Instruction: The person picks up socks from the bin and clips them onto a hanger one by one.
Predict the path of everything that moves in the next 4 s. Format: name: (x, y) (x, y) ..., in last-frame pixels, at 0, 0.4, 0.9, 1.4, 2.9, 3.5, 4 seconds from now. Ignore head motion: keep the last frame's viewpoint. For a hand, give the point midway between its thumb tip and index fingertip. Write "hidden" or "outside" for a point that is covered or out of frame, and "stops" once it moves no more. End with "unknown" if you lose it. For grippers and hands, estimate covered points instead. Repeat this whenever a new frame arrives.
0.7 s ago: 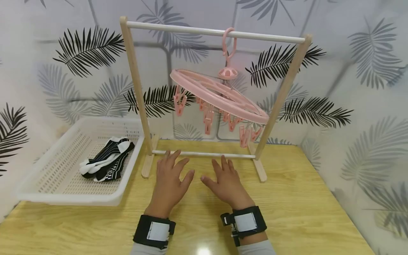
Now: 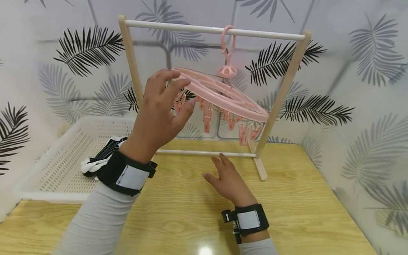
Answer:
left hand: (194, 95) (198, 90) (203, 103) (202, 108) (206, 114) (204, 115) (194, 108)
right hand: (209, 162) (209, 163) (216, 143) (216, 120) (218, 128) (215, 133) (215, 134)

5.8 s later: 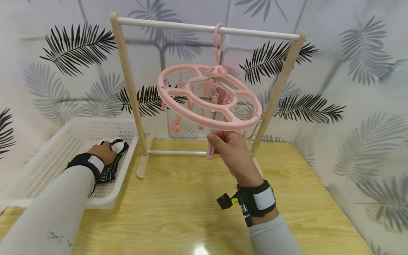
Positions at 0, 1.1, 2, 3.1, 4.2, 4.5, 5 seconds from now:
black striped sock with white cuff: (108, 149) (113, 156) (129, 146) (187, 177) (197, 176) stops
left hand: (119, 146) (119, 148) (140, 128) (192, 159) (201, 156) (200, 154) (192, 149)

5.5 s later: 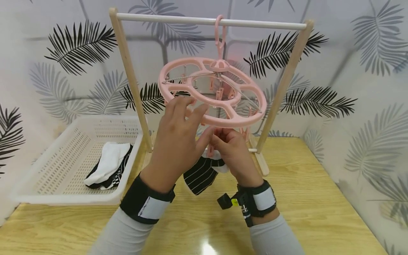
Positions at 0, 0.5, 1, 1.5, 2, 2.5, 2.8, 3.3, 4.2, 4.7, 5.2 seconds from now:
black striped sock with white cuff: (201, 173) (195, 173) (196, 171) (182, 153) stops
left hand: (210, 119) (209, 122) (203, 119) (198, 118) (195, 120) (191, 121) (191, 120) (189, 120) (189, 114) (186, 111) (178, 105)
right hand: (208, 133) (203, 133) (200, 134) (202, 138) (228, 135) (242, 131) (229, 130) (221, 136) (218, 139) (212, 138) (211, 138)

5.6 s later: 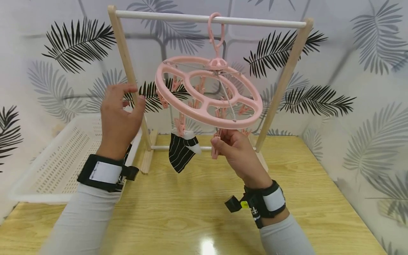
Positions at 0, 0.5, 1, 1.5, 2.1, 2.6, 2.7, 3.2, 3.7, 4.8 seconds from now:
white sock: (106, 158) (106, 158) (113, 158) (119, 155) (120, 153) (126, 146) (129, 144) (155, 147) (187, 178) (207, 178)
left hand: (146, 97) (127, 120) (125, 140) (126, 150) (128, 143) (137, 129) (140, 127) (163, 136) (194, 160) (212, 155)

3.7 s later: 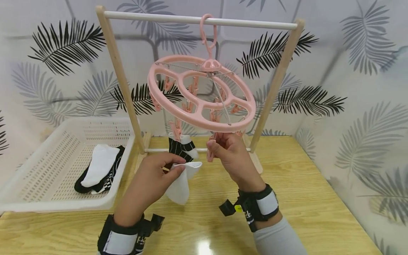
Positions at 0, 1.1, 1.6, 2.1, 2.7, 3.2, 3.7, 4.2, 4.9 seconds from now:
white sock: (180, 182) (201, 182) (201, 182) (201, 182) (201, 181) (203, 181) (201, 172) (180, 162) (180, 162)
left hand: (188, 162) (206, 157) (202, 153) (200, 139) (204, 124) (202, 124) (199, 122) (197, 120) (189, 122)
right hand: (209, 141) (209, 142) (207, 143) (207, 142) (205, 140) (205, 141) (205, 141) (221, 138) (243, 128)

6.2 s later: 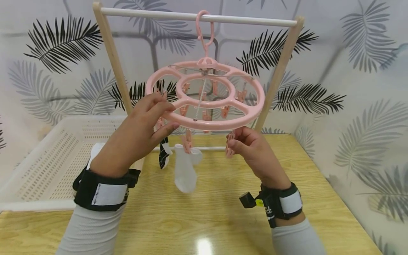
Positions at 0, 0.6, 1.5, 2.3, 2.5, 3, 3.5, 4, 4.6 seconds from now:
white sock: (96, 153) (96, 153) (96, 153) (96, 153) (96, 153) (106, 162) (102, 161) (103, 161) (104, 149)
left hand: (179, 120) (173, 114) (129, 95) (116, 136) (118, 143) (120, 143) (114, 149) (113, 146) (121, 135)
right hand: (228, 140) (218, 143) (215, 144) stops

